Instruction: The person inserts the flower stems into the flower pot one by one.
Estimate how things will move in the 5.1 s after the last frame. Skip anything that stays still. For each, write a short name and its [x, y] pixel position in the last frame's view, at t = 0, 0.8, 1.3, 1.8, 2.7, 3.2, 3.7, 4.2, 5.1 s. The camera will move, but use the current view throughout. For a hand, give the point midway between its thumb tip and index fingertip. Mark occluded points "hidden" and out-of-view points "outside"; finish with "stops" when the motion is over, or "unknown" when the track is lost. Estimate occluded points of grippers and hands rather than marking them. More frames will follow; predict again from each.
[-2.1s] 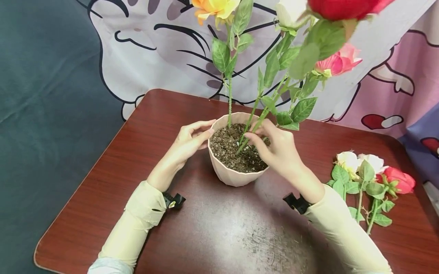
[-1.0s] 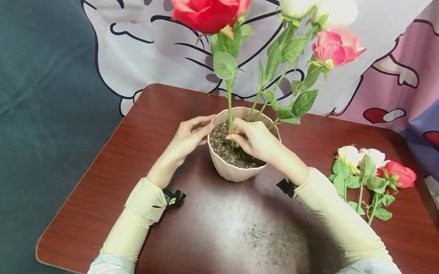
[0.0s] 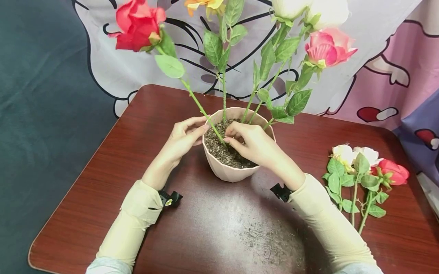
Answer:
red rose: [176, 68] [169, 83] [184, 61] [240, 56] [193, 76] [203, 68] [184, 69] [194, 71] [215, 61]
left hand: [208, 123] [211, 119] [209, 114] [209, 122] stops
right hand: [225, 139] [226, 142] [225, 137] [227, 137] [225, 142] [220, 142] [214, 135] [221, 135] [223, 132]

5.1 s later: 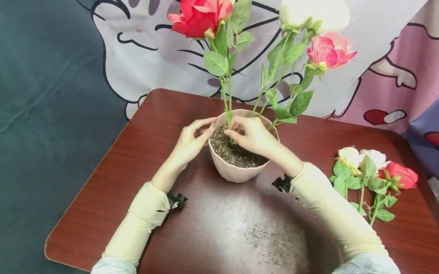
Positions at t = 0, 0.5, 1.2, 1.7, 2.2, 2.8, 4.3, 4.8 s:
red rose: [220, 65] [230, 58] [231, 55] [188, 63] [195, 58] stops
cream yellow rose: [346, 178] [346, 178] [346, 178] [346, 178] [346, 178] [346, 178] [350, 197] [354, 186]
right hand: [228, 133] [227, 124] [220, 121] [213, 130] [214, 126] [292, 136] [347, 220] [351, 213]

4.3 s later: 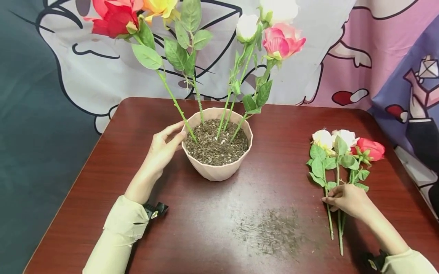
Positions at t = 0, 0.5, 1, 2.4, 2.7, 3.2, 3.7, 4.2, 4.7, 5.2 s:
cream yellow rose: [324, 179] [326, 168] [373, 106] [227, 82] [227, 86] [238, 91] [240, 85] stops
pale pinkish-white rose: [338, 183] [338, 183] [338, 183] [338, 183] [338, 183] [338, 183] [338, 183] [338, 183] [338, 183] [318, 177]
right hand: [326, 202] [328, 194] [342, 136] [223, 127] [220, 130] [222, 135] [257, 131] [338, 140] [331, 181] [332, 202]

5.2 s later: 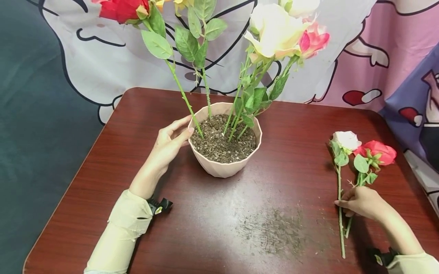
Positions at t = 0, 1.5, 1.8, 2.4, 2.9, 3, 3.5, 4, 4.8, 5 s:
pale pinkish-white rose: [340, 183] [300, 59] [293, 61] [288, 67] [299, 73] [295, 73] stops
right hand: [340, 206] [272, 109] [263, 114] [257, 122] [258, 127] [264, 127] [333, 147] [376, 187] [358, 208] [360, 208]

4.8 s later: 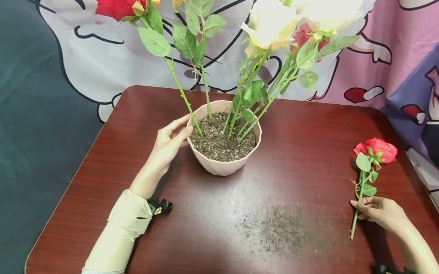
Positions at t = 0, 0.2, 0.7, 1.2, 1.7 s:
shorter red rose: [364, 178] [363, 179] [366, 153] [344, 111] [294, 88]
right hand: [358, 206] [359, 206] [355, 184] [336, 140] [245, 117]

